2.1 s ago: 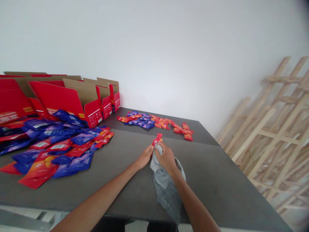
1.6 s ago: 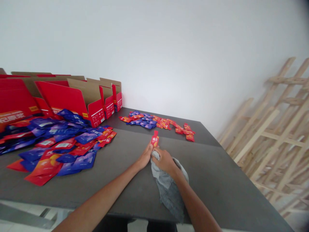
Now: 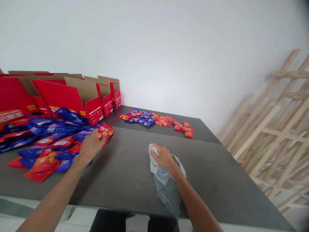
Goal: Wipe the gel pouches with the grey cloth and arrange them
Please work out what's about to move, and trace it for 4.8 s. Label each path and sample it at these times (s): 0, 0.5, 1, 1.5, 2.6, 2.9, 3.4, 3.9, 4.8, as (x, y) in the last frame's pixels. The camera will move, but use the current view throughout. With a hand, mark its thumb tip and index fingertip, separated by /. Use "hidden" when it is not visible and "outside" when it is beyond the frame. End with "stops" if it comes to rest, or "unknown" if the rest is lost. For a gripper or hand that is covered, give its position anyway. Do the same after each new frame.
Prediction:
grey cloth: (167, 181) (167, 181) (167, 183) (174, 190) (185, 173) (187, 169) (179, 180) (178, 164) (177, 173)
red and orange gel pouch: hidden (105, 142) (99, 147) stops
red and orange gel pouch: (189, 135) (189, 135) (189, 135) (189, 135) (187, 134) (186, 134) (156, 142) (161, 148) (164, 153)
right hand: (152, 152)/(150, 147) (152, 151)/(150, 147) (156, 152)/(155, 150) (168, 154)/(169, 155) unknown

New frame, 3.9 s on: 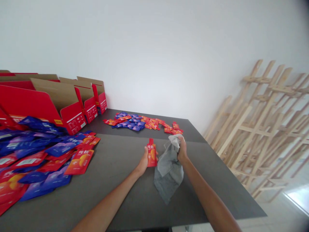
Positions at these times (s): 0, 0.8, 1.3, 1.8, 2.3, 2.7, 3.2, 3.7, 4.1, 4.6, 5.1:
grey cloth: (169, 169) (168, 179) (169, 178) (169, 178) (170, 178) (170, 176) (171, 178) (170, 178) (171, 177) (170, 178) (172, 172)
red and orange gel pouch: (152, 154) (154, 159) (154, 159) (153, 155) (152, 155) (154, 159) (153, 158) (150, 152) (91, 139) (40, 165) (56, 159)
left hand: (146, 146)/(158, 150) (152, 150)/(160, 152) (153, 150)/(161, 155) (150, 148)/(160, 150) (153, 148)/(156, 145) (157, 151)/(158, 149) (155, 149)/(159, 147) (152, 146)/(154, 142) (99, 141)/(98, 135) (76, 150)/(71, 144) (142, 166)/(150, 161)
right hand: (180, 136)/(174, 137) (160, 154)/(156, 151) (162, 152)/(158, 150) (156, 159)/(152, 157) (158, 158)/(154, 159) (164, 151)/(160, 150) (161, 152)/(159, 149) (159, 155)/(154, 152) (158, 156)/(153, 152) (158, 156)/(154, 152) (165, 144)/(169, 142)

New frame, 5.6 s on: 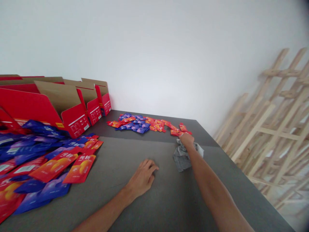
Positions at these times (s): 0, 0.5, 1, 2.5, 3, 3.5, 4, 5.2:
grey cloth: (184, 155) (193, 162) (181, 186) (179, 184) (181, 182) (181, 182) (179, 191) (180, 188)
red and orange gel pouch: (186, 133) (186, 134) (144, 160) (149, 170) (150, 168) (151, 169) stops
left hand: (150, 175)/(160, 171) (151, 174)/(160, 170) (141, 151)/(152, 150) (151, 157)/(162, 157) (151, 157)/(163, 157) (151, 157)/(162, 158) (149, 155)/(158, 160) (151, 157)/(160, 156)
right hand: (180, 136)/(184, 137) (188, 139)/(189, 140) (154, 173)/(148, 163) (153, 170)/(149, 166) (149, 183)/(143, 180) (151, 180)/(146, 177) (160, 164)/(157, 160) (157, 165)/(155, 163)

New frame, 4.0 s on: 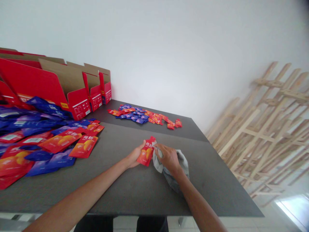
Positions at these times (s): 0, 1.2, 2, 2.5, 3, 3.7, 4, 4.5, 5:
red and orange gel pouch: (147, 152) (147, 152) (148, 150) (148, 151) (148, 152) (148, 151) (146, 144) (71, 124) (41, 134)
left hand: (147, 141)/(155, 146) (150, 143)/(157, 143) (147, 141)/(156, 143) (147, 140)/(157, 143) (148, 141)/(157, 144) (147, 140)/(157, 144) (143, 137)/(150, 140) (78, 125)/(69, 116) (84, 131)/(82, 125)
right hand: (156, 149)/(154, 146) (154, 150)/(152, 149) (148, 162)/(144, 160) (151, 156)/(148, 152) (154, 151)/(152, 148) (150, 157)/(146, 155) (148, 163)/(144, 161) stops

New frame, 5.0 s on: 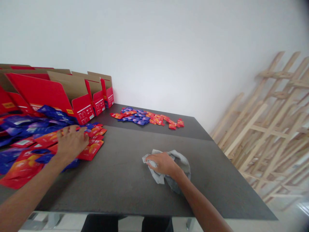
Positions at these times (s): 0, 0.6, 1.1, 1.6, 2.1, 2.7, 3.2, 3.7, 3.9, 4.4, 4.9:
grey cloth: (173, 169) (179, 158) (174, 147) (174, 154) (174, 164) (172, 164) (170, 163) (171, 165) (169, 165) (169, 167) (167, 170)
red and orange gel pouch: (172, 127) (172, 127) (172, 125) (162, 132) (145, 143) (142, 149) (144, 148) (145, 150) (145, 149) (143, 158) (144, 163)
left hand: (88, 134)/(87, 129) (147, 163)/(155, 163) (146, 164)/(155, 163) (147, 158)/(153, 161) (142, 142)/(143, 138) (143, 143)/(152, 147) (143, 144)/(153, 149) (146, 147)/(151, 154) (145, 147)/(148, 155) (146, 149)/(150, 154) (149, 151)/(154, 156)
right hand: (149, 164)/(144, 162) (173, 135)/(170, 131) (171, 127)/(174, 129) unknown

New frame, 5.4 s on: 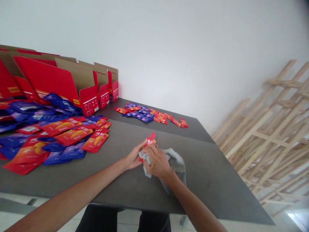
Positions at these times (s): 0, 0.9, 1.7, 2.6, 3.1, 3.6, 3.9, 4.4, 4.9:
grey cloth: (170, 168) (166, 160) (166, 163) (166, 169) (165, 169) (166, 170) (166, 170) (170, 175) (177, 152)
red and orange gel pouch: (149, 144) hidden (147, 141) (95, 124) (71, 117) (79, 121) (81, 122) (63, 118) (63, 118)
left hand: (149, 141)/(155, 145) (146, 141)/(153, 146) (146, 141)/(153, 145) (108, 110)/(112, 106) (78, 118)/(80, 114) (80, 120)/(83, 118) (80, 119)/(85, 118) (148, 140)/(151, 140) (158, 147)/(165, 148)
right hand: (147, 159)/(143, 155) (145, 159)/(141, 152) (148, 161)/(140, 158) (150, 160)/(143, 156) (151, 162)/(142, 157) (153, 162)/(142, 157) (153, 162)/(143, 157) (161, 149)/(161, 147) (177, 132)/(179, 126)

